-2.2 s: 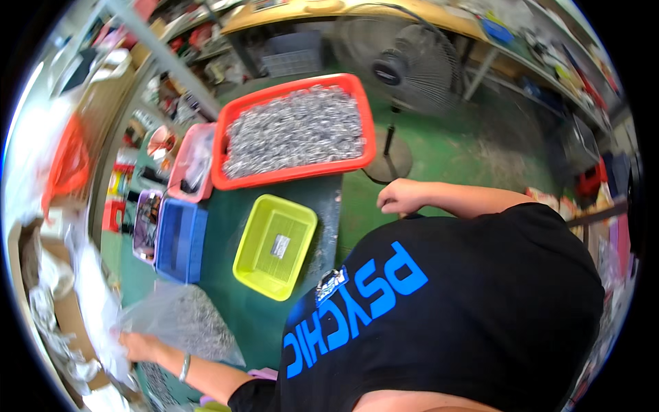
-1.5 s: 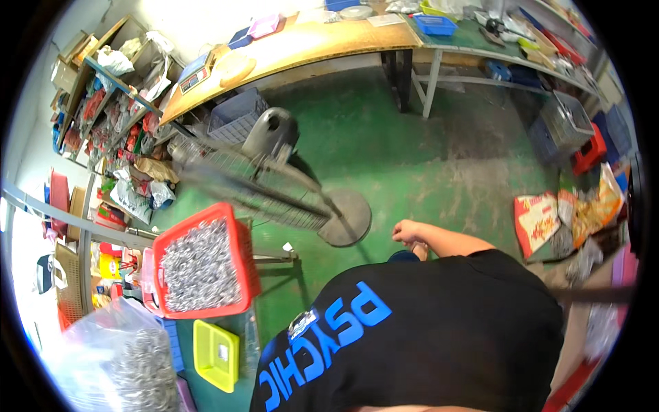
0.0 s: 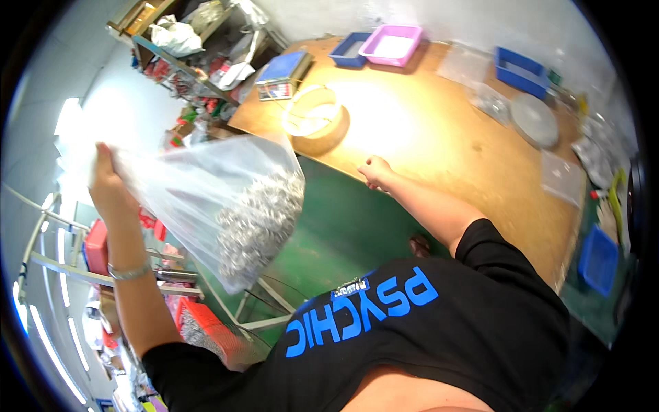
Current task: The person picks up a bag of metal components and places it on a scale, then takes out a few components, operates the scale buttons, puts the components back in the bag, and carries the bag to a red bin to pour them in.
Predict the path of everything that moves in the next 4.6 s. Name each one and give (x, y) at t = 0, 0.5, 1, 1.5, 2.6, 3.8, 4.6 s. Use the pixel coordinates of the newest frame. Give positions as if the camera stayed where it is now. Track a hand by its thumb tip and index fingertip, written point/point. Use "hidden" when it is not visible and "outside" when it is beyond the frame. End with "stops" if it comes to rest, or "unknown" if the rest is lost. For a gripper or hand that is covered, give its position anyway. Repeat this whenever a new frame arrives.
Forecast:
clear plastic bag of metal rings: (235, 211) (237, 173) (236, 107) (227, 89) (286, 112) hidden (317, 108)
white bucket with wire handle: (313, 113) (315, 118) (370, 107) (370, 101) stops
left hand: (103, 143)/(115, 139) (151, 113)/(158, 112) (244, 74)/(245, 72) (263, 103)/(267, 80) (280, 86)/(284, 88) (277, 94)/(282, 91) (265, 98)/(269, 96)
right hand: (359, 168)/(367, 166) (332, 125)/(347, 126) (405, 111)/(418, 102) (251, 75)/(248, 74) (295, 67)/(298, 68) unknown

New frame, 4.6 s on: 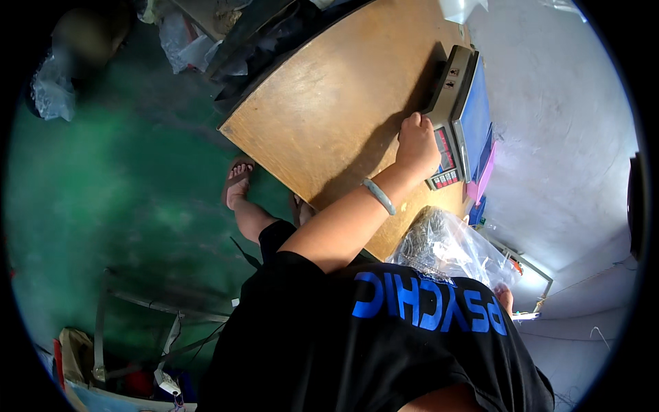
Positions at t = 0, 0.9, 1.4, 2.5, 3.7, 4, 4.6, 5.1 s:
clear plastic bag of metal rings: (448, 247) (445, 251) (475, 282) (430, 254) (482, 313) stops
handful of metal rings: hidden hidden hidden hidden (472, 272) (475, 277) (476, 258) (476, 259)
left hand: (427, 140)/(424, 124) (467, 99)/(447, 104) (442, 61)/(421, 74) (412, 240)/(402, 230) (480, 319)/(474, 313) (460, 283)/(459, 272) (483, 251)/(471, 254) (486, 251)/(474, 256)
right hand: (505, 283)/(502, 286) (498, 286)/(492, 283) (497, 295)/(492, 293) (424, 231)/(422, 224) (470, 275)/(472, 271) (477, 279)/(478, 277) (481, 265)/(481, 260) (478, 269)/(480, 255)

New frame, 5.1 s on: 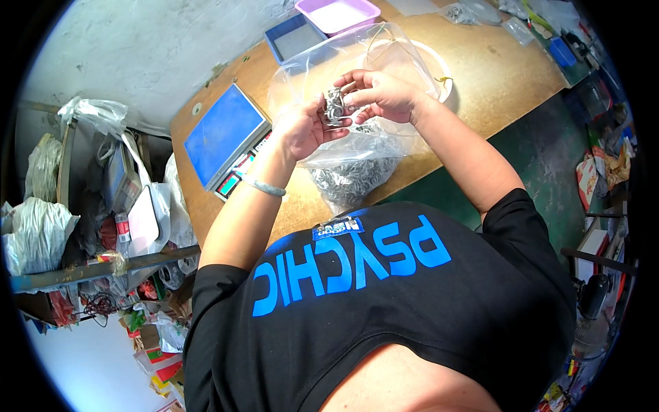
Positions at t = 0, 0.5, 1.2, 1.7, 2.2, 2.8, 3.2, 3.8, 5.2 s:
handful of metal rings: (335, 106) (331, 109) (332, 115) (331, 109) (335, 102) (234, 161) (207, 187) stops
left hand: (318, 90)/(341, 102) (326, 97)/(341, 101) (331, 104)/(334, 100) (319, 95)/(331, 100) (307, 89)/(329, 90) (218, 185)/(224, 145) (202, 220)/(195, 174) (188, 200)/(193, 172) (189, 193)/(193, 170)
right hand: (350, 102)/(339, 88) (345, 99)/(337, 84) (341, 97)/(336, 91) (342, 87)/(339, 86) (346, 80)/(340, 78) (239, 131)/(233, 130) (207, 161)/(204, 160) (199, 167)/(195, 163) (208, 158)/(198, 156)

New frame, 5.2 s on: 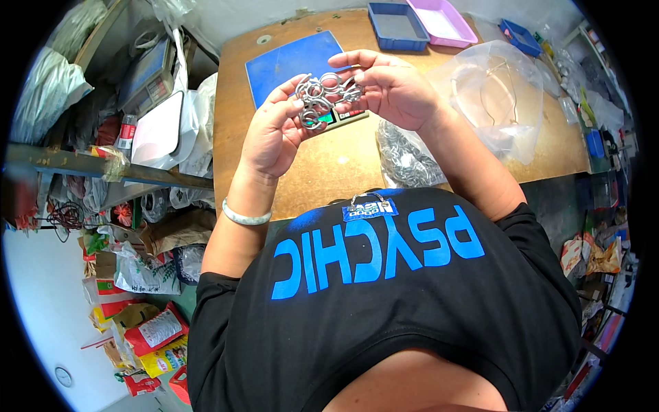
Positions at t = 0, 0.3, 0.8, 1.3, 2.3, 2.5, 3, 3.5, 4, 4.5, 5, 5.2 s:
handful of metal rings: (322, 97) (329, 142) (317, 182) (307, 190) (300, 196) (300, 195) (301, 195) (300, 195) (300, 195) (306, 172) (308, 137) (307, 126)
left hand: (297, 99)/(307, 79) (308, 120)/(333, 122) (307, 155)/(329, 155) (297, 172)/(311, 174) (288, 178)/(303, 179) (289, 177)/(304, 178) (291, 177)/(306, 178) (290, 177)/(304, 178) (290, 176)/(304, 178) (296, 153)/(313, 156) (299, 117)/(318, 118) (302, 106)/(314, 110)
right hand: (359, 72)/(335, 65) (336, 139)/(322, 120) (321, 180)/(312, 168) (364, 135)/(359, 121) (361, 135)/(364, 110) (361, 137)/(365, 115) (361, 137)/(364, 115) (361, 135)/(364, 109) (358, 134)/(362, 107) (359, 159)/(357, 142) (364, 181)/(359, 166) (367, 184)/(361, 170)

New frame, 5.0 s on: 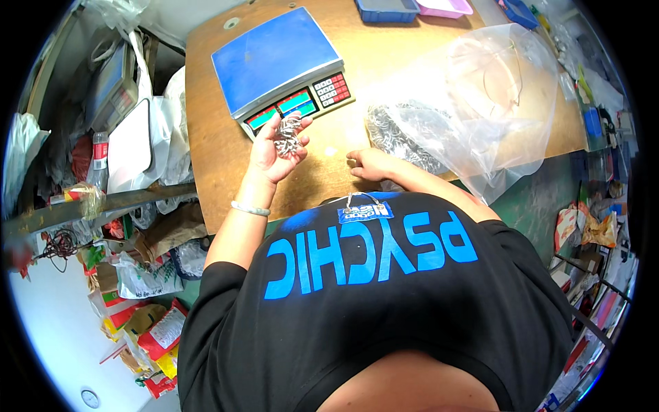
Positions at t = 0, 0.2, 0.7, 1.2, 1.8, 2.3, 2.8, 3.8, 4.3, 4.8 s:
handful of metal rings: (287, 136) (285, 122) (268, 59) (271, 48) (263, 54) stops
left hand: (275, 114)/(297, 113) (277, 101)/(292, 103) (277, 61)/(268, 51) (279, 51)/(269, 38) (247, 70)/(231, 60) (285, 211)/(279, 207) (285, 221)/(283, 217) (289, 228)/(288, 224) stops
right hand: (354, 171)/(347, 154) (357, 175)/(350, 158) (364, 185)/(360, 175) (369, 191)/(369, 184) (359, 186)/(352, 171) (340, 147)/(335, 117) (338, 117)/(329, 89) (347, 126)/(330, 98) (343, 104)/(340, 77) (344, 104)/(339, 79)

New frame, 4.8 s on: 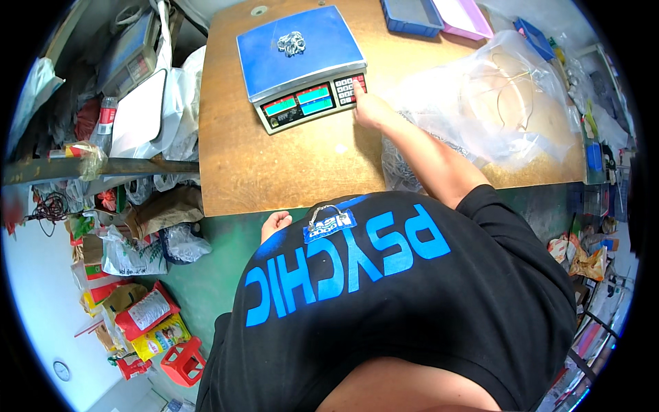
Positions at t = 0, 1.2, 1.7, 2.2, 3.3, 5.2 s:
left hand: (289, 217)/(288, 214) (292, 215)/(291, 212) (292, 216)/(290, 212) (292, 216)/(291, 213) (297, 206)/(298, 204) (301, 206)/(299, 202)
right hand: (360, 105)/(359, 81) (359, 111)/(361, 86) (362, 105)/(361, 79) (362, 105)/(358, 77) (365, 152)/(360, 137) (368, 150)/(361, 136)

